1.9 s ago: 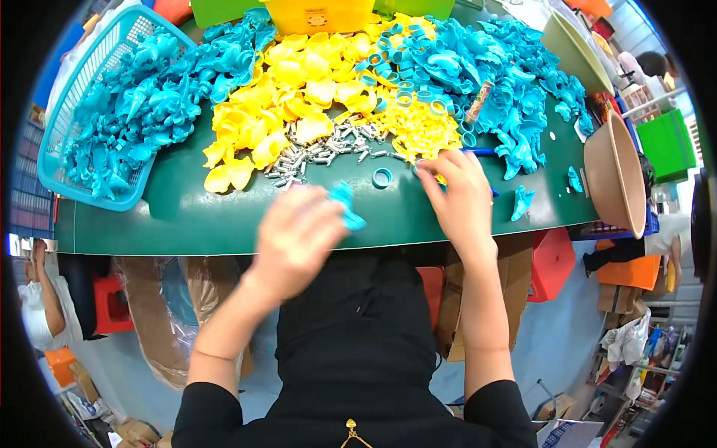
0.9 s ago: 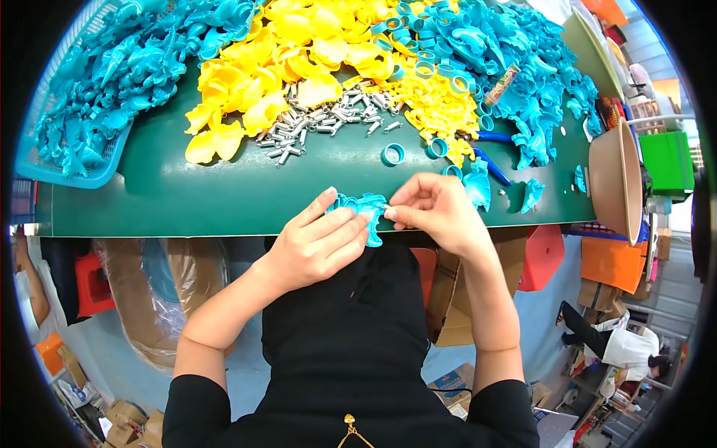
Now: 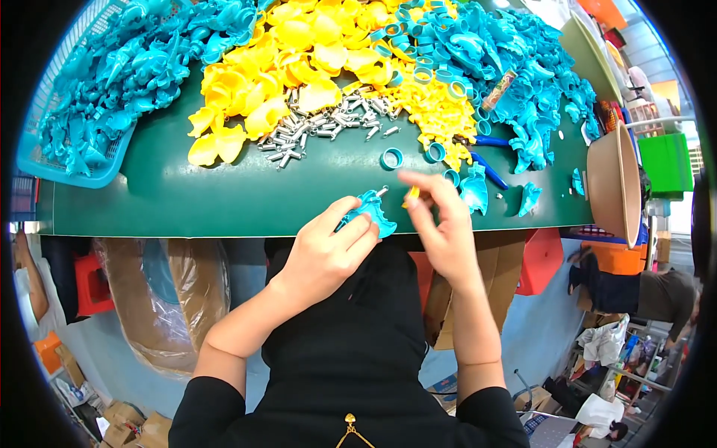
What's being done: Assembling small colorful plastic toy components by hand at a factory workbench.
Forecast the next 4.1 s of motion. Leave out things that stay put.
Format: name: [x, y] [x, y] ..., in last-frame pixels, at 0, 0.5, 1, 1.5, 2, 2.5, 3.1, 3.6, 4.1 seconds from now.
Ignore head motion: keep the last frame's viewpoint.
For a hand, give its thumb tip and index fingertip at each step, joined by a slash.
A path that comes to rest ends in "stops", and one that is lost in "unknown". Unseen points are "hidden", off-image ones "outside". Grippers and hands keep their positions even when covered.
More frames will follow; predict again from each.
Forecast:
teal toy shell half: [372, 212] [369, 211] [368, 210] [352, 212] [339, 203] [339, 203] [338, 201] [337, 205] [385, 282]
small metal spring pin: [382, 192] [382, 190] [382, 191] [382, 216] hidden hidden hidden hidden hidden
small yellow toothed strip: [411, 197] [384, 209] [382, 211] [366, 230] [363, 233] [360, 235] [361, 236] [360, 234] [407, 292]
curved yellow plastic piece: hidden hidden hidden [330, 96] [360, 196] [357, 195] [356, 196] [350, 196] [383, 256]
left hand: [364, 241]/[372, 227] [362, 235]/[371, 226] [361, 238]/[372, 226] [348, 232]/[351, 221] [344, 233]/[355, 218] [343, 233]/[350, 219] [345, 230]/[350, 221] [343, 232]/[349, 223] [339, 237]/[385, 246]
right hand: [412, 198]/[406, 172] [388, 220]/[390, 210] [392, 219]/[395, 213] [339, 84]/[330, 75] [368, 202]/[377, 194] [368, 203]/[371, 190] [369, 201]/[375, 194] [364, 203]/[370, 195] [401, 264]/[405, 246]

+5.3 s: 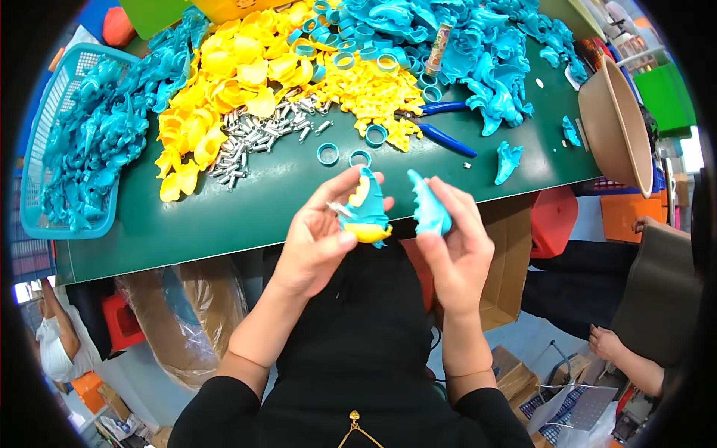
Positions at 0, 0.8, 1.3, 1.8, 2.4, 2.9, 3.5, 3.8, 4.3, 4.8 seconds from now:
teal toy shell half: [370, 205] [385, 212] [394, 212] [378, 212] [365, 209] [335, 187] [324, 212] [312, 217] [333, 214] [340, 216]
teal toy shell half: [429, 207] [405, 212] [426, 208] [407, 206] [369, 223] [344, 206] [354, 203] [352, 211] [332, 232] [342, 233]
small metal spring pin: [337, 208] [380, 215] [381, 197] [358, 211] [338, 220] [307, 204] [307, 213] [298, 197] [360, 223] [371, 212]
small yellow toothed strip: [360, 190] [385, 198] [385, 194] [386, 190] [372, 213] [347, 203] [316, 191] [322, 206] [331, 227] [341, 223]
curved yellow plastic piece: [367, 232] [403, 238] [416, 221] [396, 238] hidden hidden [352, 230] [339, 219] hidden hidden
left hand: [356, 233]/[361, 166] [383, 232]/[383, 167] [388, 222]/[391, 171] [384, 226]/[377, 150] [377, 232]/[374, 197] [305, 211]/[332, 165] [341, 257]/[304, 148] [327, 247]/[304, 169] [352, 246]/[336, 205] [351, 247]/[335, 197]
right hand: [408, 229]/[430, 181] [383, 255]/[413, 184] [413, 241]/[435, 201] [386, 245]/[410, 173] [369, 227]/[373, 193] [351, 249]/[383, 195] [390, 205]/[368, 213] [336, 247]/[365, 195] [346, 240]/[341, 208] [346, 259]/[353, 194]

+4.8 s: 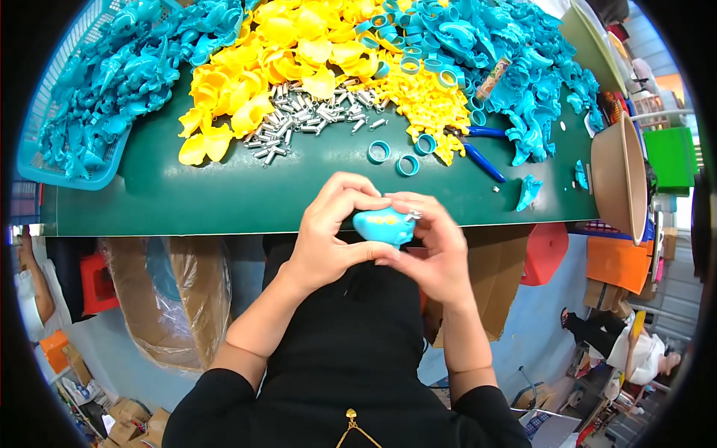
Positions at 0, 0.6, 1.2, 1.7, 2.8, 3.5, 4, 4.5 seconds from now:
teal toy shell half: [383, 213] [417, 146] hidden hidden hidden hidden hidden hidden
teal toy shell half: [384, 231] [409, 161] hidden hidden hidden hidden hidden hidden
small metal spring pin: [414, 215] [438, 154] hidden hidden hidden hidden hidden hidden
small yellow toothed strip: [383, 221] [415, 149] hidden hidden hidden hidden hidden hidden
teal plastic ring: hidden hidden hidden hidden [383, 68] [370, 184] [381, 187] [381, 187]
teal plastic ring: hidden hidden hidden hidden hidden [476, 105] [493, 125] [488, 187]
left hand: [391, 245]/[380, 194] [362, 189]/[370, 179] [408, 66]/[408, 52] [390, 199]/[399, 183] [375, 73]/[372, 61] [364, 202]/[361, 191] [388, 205]/[398, 173] [471, 128]/[472, 110]
right hand: [380, 257]/[400, 194] [402, 176]/[426, 136] [448, 75]/[460, 78] [454, 149]/[452, 147] [441, 196]/[448, 188] [454, 193]/[459, 189] [488, 141]/[493, 133] [477, 197]/[488, 180]

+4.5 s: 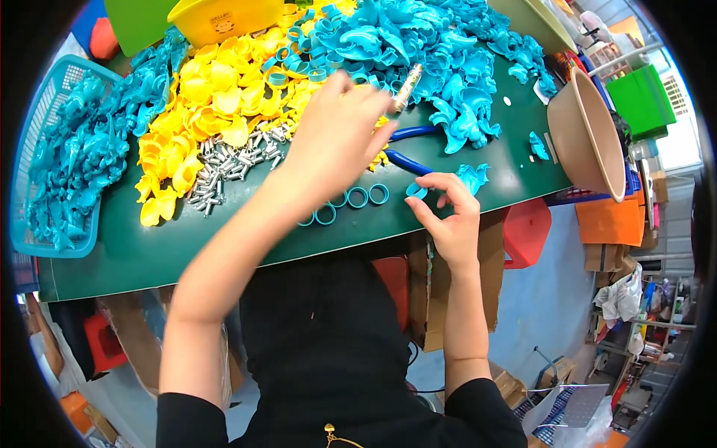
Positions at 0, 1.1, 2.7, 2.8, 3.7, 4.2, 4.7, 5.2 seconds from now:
teal plastic ring: [417, 190] [392, 190] stops
teal toy shell half: hidden hidden hidden hidden hidden hidden [106, 263] [237, 243]
small metal spring pin: hidden hidden hidden hidden hidden hidden [217, 216] [292, 246]
left hand: [389, 134]/[386, 115] [181, 348]/[184, 351] [46, 296]/[45, 289] [70, 282]/[65, 280] [110, 154]/[96, 128] [112, 175]/[96, 171] [104, 261]/[98, 253] [247, 273]/[232, 267]
right hand: [414, 201]/[421, 181] [426, 160]/[431, 145] [357, 146]/[358, 136] [329, 123]/[339, 118] [198, 247]/[190, 230] [220, 230]/[214, 220] [228, 211]/[219, 205] [298, 251]/[296, 240]

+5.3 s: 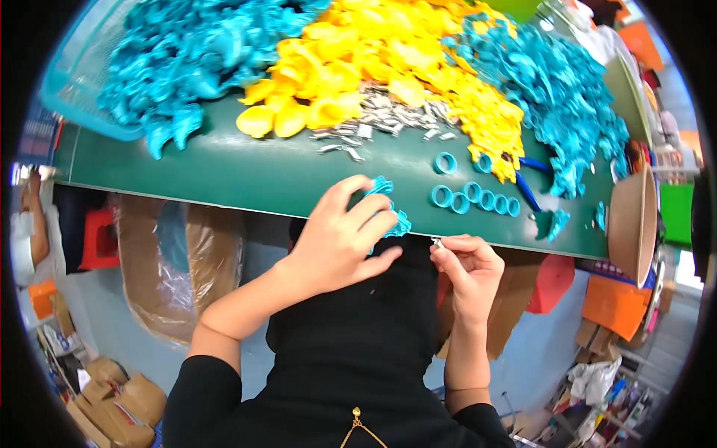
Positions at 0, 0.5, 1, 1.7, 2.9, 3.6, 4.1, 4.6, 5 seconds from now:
teal toy shell half: [388, 207] [405, 224] [403, 225] [414, 223] [412, 211] [409, 209] [407, 204] [393, 198] [390, 193]
small metal spring pin: [436, 241] [427, 239] [427, 238] [429, 204] [424, 189] [424, 191] [423, 185] [418, 224] hidden
small yellow toothed strip: hidden hidden hidden hidden [463, 188] [428, 209] [423, 205] [403, 225] [406, 226]
curved yellow plastic piece: hidden [412, 87] [412, 87] [412, 87] [412, 87] [412, 87] [412, 87] [420, 88] [412, 195]
left hand: [382, 243]/[390, 222] [384, 237]/[404, 230] [379, 241]/[399, 229] [391, 245]/[413, 234] [399, 236]/[413, 222] [398, 235]/[411, 223] [397, 234]/[412, 222] [389, 228]/[392, 214] [388, 227]/[396, 214]
right hand: [438, 248]/[443, 237] [427, 245]/[427, 240] [457, 189]/[455, 190] [495, 150]/[498, 146] [463, 196]/[472, 193] [430, 219]/[437, 219] [431, 230]/[433, 214] [428, 92]/[444, 94] [422, 203]/[427, 194]

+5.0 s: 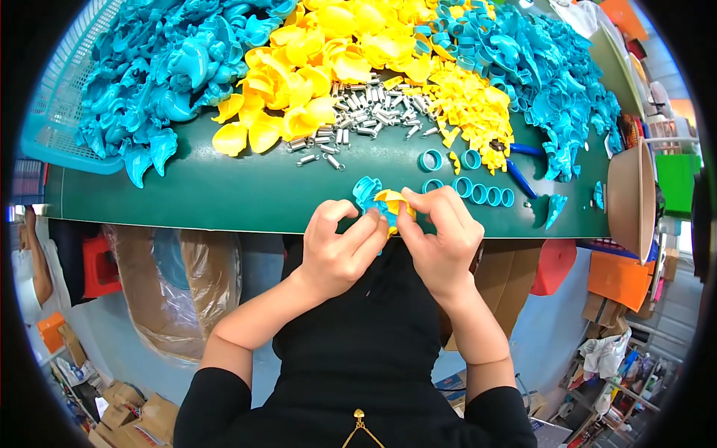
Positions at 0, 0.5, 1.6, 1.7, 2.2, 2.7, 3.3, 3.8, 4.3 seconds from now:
teal toy shell half: [372, 198] [370, 192] [450, 262] [461, 259] [456, 249] [438, 255] [421, 249] [426, 258] [416, 229]
teal toy shell half: [555, 209] [555, 209] [558, 212] [552, 204] [497, 254] [470, 259] [464, 261] [446, 241] [422, 242]
small metal spring pin: hidden hidden [438, 224] [444, 229] [435, 263] [434, 267] [412, 225] [421, 247] [446, 245]
small yellow toothed strip: [392, 231] [389, 235] [458, 239] [465, 236] [453, 241] [448, 245] [426, 241] [406, 237] [417, 236]
curved yellow plastic piece: [393, 200] [388, 195] [429, 263] [443, 268] [456, 278] [446, 282] [442, 256] [454, 261] hidden
left hand: [374, 233]/[380, 220] [376, 232]/[382, 218] [420, 229]/[455, 229] [430, 237]/[460, 229] [446, 282]/[448, 208] [438, 286]/[446, 210] [412, 249]/[425, 211] [418, 265]/[423, 219] [420, 250]/[422, 222]
right hand: [406, 205]/[409, 196] [399, 208]/[403, 195] [567, 213]/[565, 199] [560, 205]/[562, 194] [489, 271]/[508, 228] [448, 283]/[471, 237] [422, 285]/[460, 233] [439, 281]/[456, 235] [424, 252]/[432, 224]

